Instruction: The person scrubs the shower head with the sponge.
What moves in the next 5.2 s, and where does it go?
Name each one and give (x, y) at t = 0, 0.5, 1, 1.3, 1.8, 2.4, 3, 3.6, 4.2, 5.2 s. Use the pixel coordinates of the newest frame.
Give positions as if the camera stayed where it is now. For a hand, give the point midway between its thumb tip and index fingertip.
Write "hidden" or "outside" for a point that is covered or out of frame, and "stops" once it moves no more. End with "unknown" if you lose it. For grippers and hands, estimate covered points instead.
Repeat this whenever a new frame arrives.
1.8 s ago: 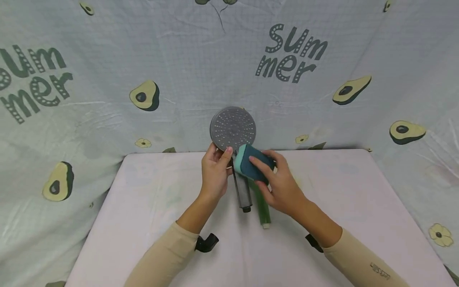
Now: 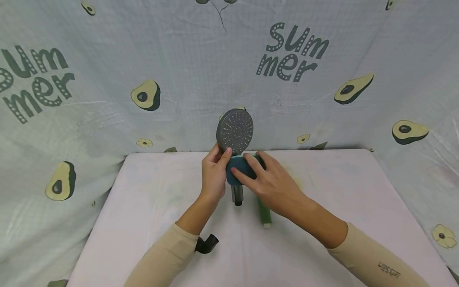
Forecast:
gray shower head: (235, 147) (231, 147) (230, 146) (223, 144) (226, 144) (219, 144) (219, 146) (218, 141) (212, 138) (218, 147)
blue and mint sponge: (245, 169) (240, 194) (241, 172) (241, 180) (246, 170) (257, 191) (236, 206) (256, 193) (250, 185) (262, 171)
left hand: (225, 141) (222, 141) (220, 140) (213, 141) (216, 143) (207, 138) (208, 141) (206, 136) (203, 136) (222, 144)
right hand: (239, 177) (238, 204) (237, 178) (238, 188) (246, 173) (255, 195) (236, 214) (256, 201) (252, 192) (263, 178)

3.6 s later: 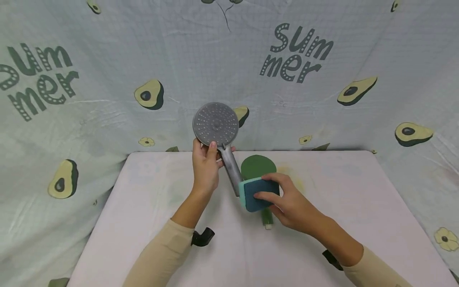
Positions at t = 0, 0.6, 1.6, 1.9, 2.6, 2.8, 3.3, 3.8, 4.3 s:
gray shower head: (222, 141) (215, 138) (222, 147) (223, 143) (235, 146) (230, 142) (229, 145) (227, 141) (227, 140)
blue and mint sponge: (259, 194) (253, 185) (266, 172) (267, 172) (255, 146) (250, 155) (245, 195) (247, 158) (244, 166)
left hand: (209, 136) (207, 136) (225, 144) (227, 146) (237, 152) (233, 151) (226, 146) (228, 146) (226, 140)
right hand: (259, 201) (255, 192) (266, 179) (267, 182) (253, 153) (248, 162) (245, 199) (242, 164) (240, 171)

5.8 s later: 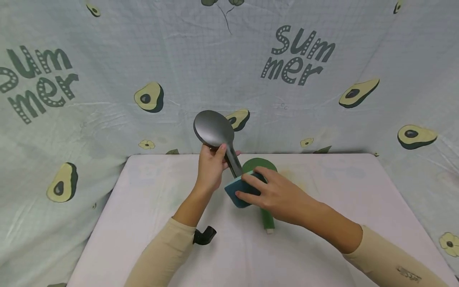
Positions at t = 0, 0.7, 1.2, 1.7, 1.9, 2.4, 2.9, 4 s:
gray shower head: (222, 143) (226, 141) (219, 138) (217, 139) (218, 139) (217, 141) (214, 147) (208, 186)
blue and mint sponge: (244, 190) (246, 156) (259, 184) (259, 180) (257, 183) (249, 191) (284, 180) (325, 165)
left hand: (219, 138) (223, 141) (213, 135) (212, 135) (213, 135) (213, 137) (211, 147) (202, 184)
right hand: (246, 194) (247, 155) (254, 189) (257, 187) (255, 191) (247, 200) (280, 187) (321, 170)

